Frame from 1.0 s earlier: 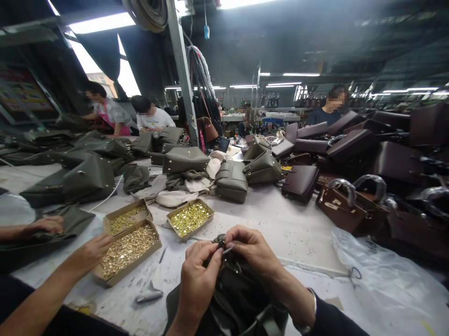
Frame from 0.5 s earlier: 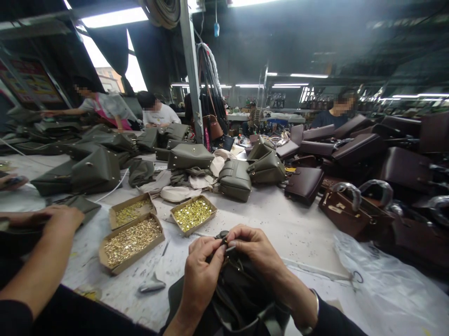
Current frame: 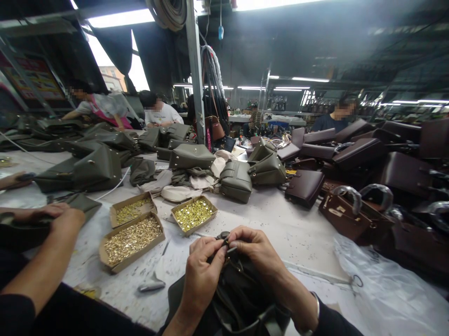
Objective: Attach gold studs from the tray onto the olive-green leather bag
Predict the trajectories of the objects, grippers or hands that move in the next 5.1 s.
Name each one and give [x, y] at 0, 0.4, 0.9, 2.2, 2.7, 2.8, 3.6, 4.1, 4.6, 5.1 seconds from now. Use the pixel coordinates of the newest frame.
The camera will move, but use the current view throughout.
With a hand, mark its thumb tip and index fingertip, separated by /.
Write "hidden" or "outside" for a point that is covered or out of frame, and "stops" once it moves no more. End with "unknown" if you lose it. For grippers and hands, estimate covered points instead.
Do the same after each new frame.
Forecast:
olive-green leather bag: [232, 297] [232, 297] [233, 297] [232, 300] [230, 303] [229, 303] [235, 303] [240, 303] [234, 296] [235, 293]
left hand: [224, 247]/[228, 243] [223, 247]/[228, 242] [221, 249]/[229, 246] [222, 251]/[225, 251] [220, 253]/[226, 253] [214, 249]/[219, 246] [222, 242]/[230, 226] [237, 242]/[245, 233] [238, 225]/[240, 223] [236, 227]/[238, 226]
right hand: [228, 246]/[230, 243] [229, 247]/[230, 243] [229, 249]/[231, 247] [226, 247]/[229, 247] [229, 248]/[231, 249] [233, 250]/[234, 251] [245, 246]/[244, 248] [249, 240]/[248, 241] [246, 243]/[237, 242] [245, 239]/[235, 239]

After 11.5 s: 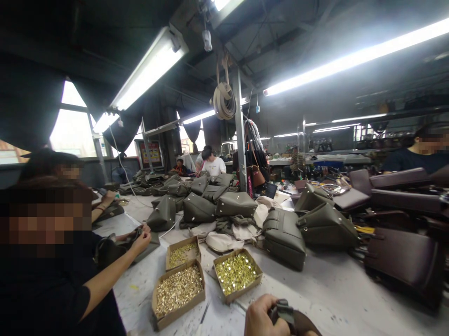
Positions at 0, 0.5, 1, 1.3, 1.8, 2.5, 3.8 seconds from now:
olive-green leather bag: [291, 322] [292, 321] outside outside outside outside outside
left hand: [281, 324]/[286, 310] [281, 325]/[286, 314] [281, 326]/[290, 316] [280, 310]/[285, 302] [285, 315]/[291, 311] [292, 318]/[291, 315] [280, 315]/[280, 301]

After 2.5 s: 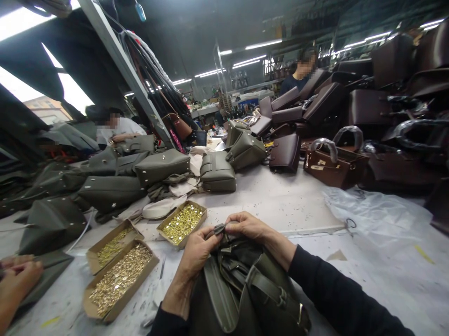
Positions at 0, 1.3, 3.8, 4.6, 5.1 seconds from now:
left hand: [224, 234]/[225, 230] [215, 238]/[215, 228] [240, 249]/[234, 250] [234, 237]/[232, 228] unknown
right hand: [224, 228]/[227, 231] [224, 234]/[214, 224] unknown

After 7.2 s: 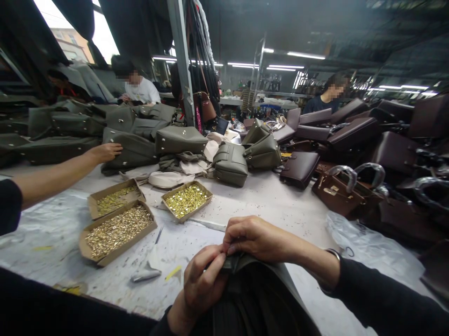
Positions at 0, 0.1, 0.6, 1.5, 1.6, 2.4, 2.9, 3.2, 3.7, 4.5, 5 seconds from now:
olive-green leather bag: [254, 301] [253, 301] [256, 305] [265, 313] [263, 311] [264, 312] [264, 314] [266, 315] [266, 313] [265, 308] [249, 314]
left hand: [221, 263]/[225, 260] [221, 264]/[225, 260] [218, 265]/[223, 263] [221, 268]/[224, 268] [220, 269]/[224, 268] [223, 272]/[228, 273] [224, 274]/[230, 275] [223, 276]/[228, 276] [225, 274]/[229, 275] [223, 271]/[230, 269] [219, 249]/[219, 244]
right hand: [226, 253]/[225, 257] [226, 254]/[224, 257] [230, 252]/[223, 261] [227, 258]/[228, 262] [231, 257]/[227, 262] [231, 264]/[231, 262] [233, 264]/[233, 263] [235, 265]/[230, 267] [235, 263]/[230, 265] [237, 259]/[237, 264] [235, 231]/[232, 232]

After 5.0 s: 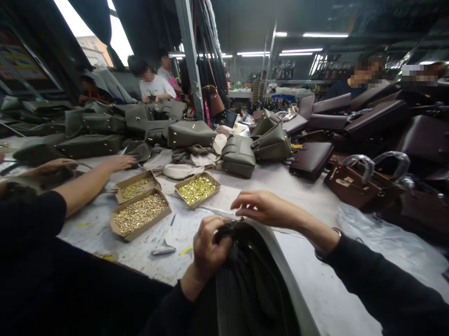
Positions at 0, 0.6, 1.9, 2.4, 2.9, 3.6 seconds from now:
olive-green leather bag: [249, 285] [236, 248] [255, 231] [247, 230] [248, 230] [233, 238]
left hand: [224, 230]/[223, 225] [212, 199]/[216, 183] [240, 226]/[233, 240] [254, 204]/[251, 202] unknown
right hand: [238, 214]/[235, 215] outside/[211, 333] unknown

